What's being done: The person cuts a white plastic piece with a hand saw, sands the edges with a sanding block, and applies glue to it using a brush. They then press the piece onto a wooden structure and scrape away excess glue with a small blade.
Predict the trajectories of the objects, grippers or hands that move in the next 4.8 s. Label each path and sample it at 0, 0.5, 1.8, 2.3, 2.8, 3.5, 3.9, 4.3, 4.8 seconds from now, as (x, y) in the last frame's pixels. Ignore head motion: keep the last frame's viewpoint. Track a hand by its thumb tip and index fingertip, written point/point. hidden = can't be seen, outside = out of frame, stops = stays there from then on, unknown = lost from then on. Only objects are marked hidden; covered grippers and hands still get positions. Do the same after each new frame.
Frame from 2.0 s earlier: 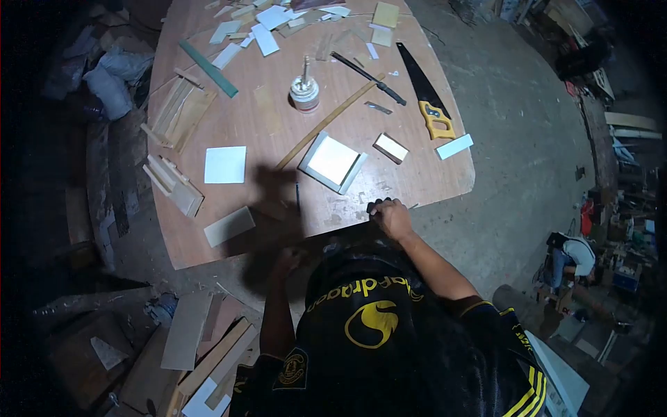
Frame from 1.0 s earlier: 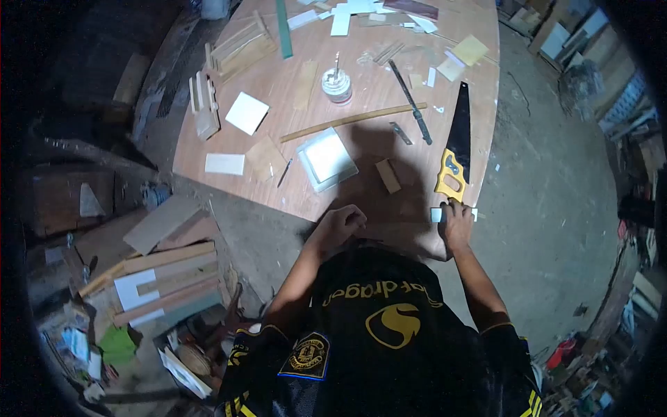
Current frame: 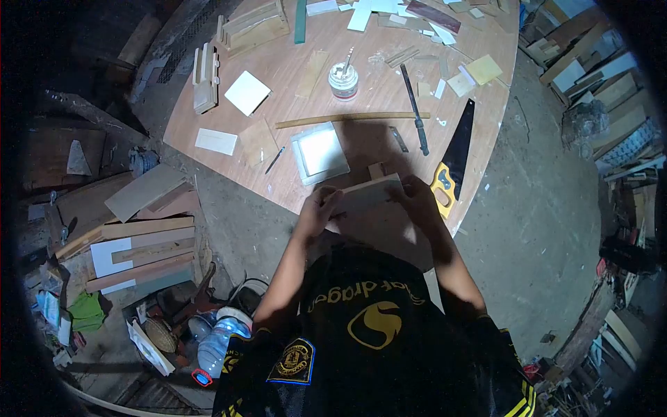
white rectangular plastic piece: (369, 192) (352, 194) (390, 220) (430, 231) (457, 240) (449, 222) (367, 203) (327, 171) (305, 180)
hand saw with yellow handle: (453, 164) (453, 164) (453, 162) (503, 225) (489, 272) (495, 234) (450, 175) (441, 169) (446, 155)
wooden sanding block: (376, 171) (376, 171) (376, 171) (376, 171) (376, 171) (376, 171) (376, 171) (376, 171) (401, 164)
left hand: (342, 196)/(341, 191) (319, 193)/(325, 193) (389, 233)/(390, 209) (424, 237)/(434, 223) (446, 241)/(457, 230) (451, 232)/(452, 213) (372, 211)/(364, 190) (344, 185)/(315, 152) (313, 168)/(316, 159)
right hand: (389, 188)/(396, 184) (387, 197)/(381, 193) (434, 203)/(441, 195) (491, 258)/(498, 257) (484, 297)/(491, 296) (478, 269)/(491, 254) (431, 221)/(432, 207) (394, 198)/(404, 176) (391, 162)/(407, 150)

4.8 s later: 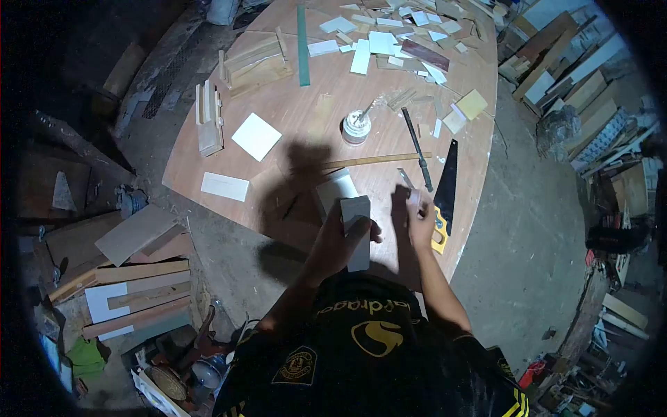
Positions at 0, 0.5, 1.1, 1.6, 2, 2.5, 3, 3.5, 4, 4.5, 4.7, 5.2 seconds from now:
white rectangular plastic piece: (356, 231) (393, 235) (408, 245) (434, 248) (472, 278) (503, 305) (517, 321) (512, 328) (500, 334) (489, 331) (489, 326) (496, 325)
wooden sanding block: (415, 203) (422, 211) (445, 226) (467, 226) (504, 242) (535, 306) (546, 320) (556, 310) (525, 326) (520, 334) (526, 323) (517, 322)
left hand: (369, 222)/(365, 212) (399, 246)/(400, 228) (417, 256)/(417, 238) (450, 254)/(458, 233) (482, 269)/(485, 248) (514, 309)/(515, 297) (519, 329)/(524, 317) (515, 336)/(511, 334) (504, 338)/(506, 327) (492, 336)/(495, 327) (494, 334)/(488, 330) (502, 331)/(498, 326)
right hand: (409, 203)/(420, 191) (417, 245)/(412, 226) (434, 263)/(434, 247) (457, 272)/(462, 259) (492, 288)/(522, 252) (535, 319)/(550, 314) (539, 336)/(548, 330) (558, 326)/(560, 314) (524, 339)/(536, 328) (521, 344)/(531, 336) (535, 340)/(534, 319) (525, 344)/(529, 315)

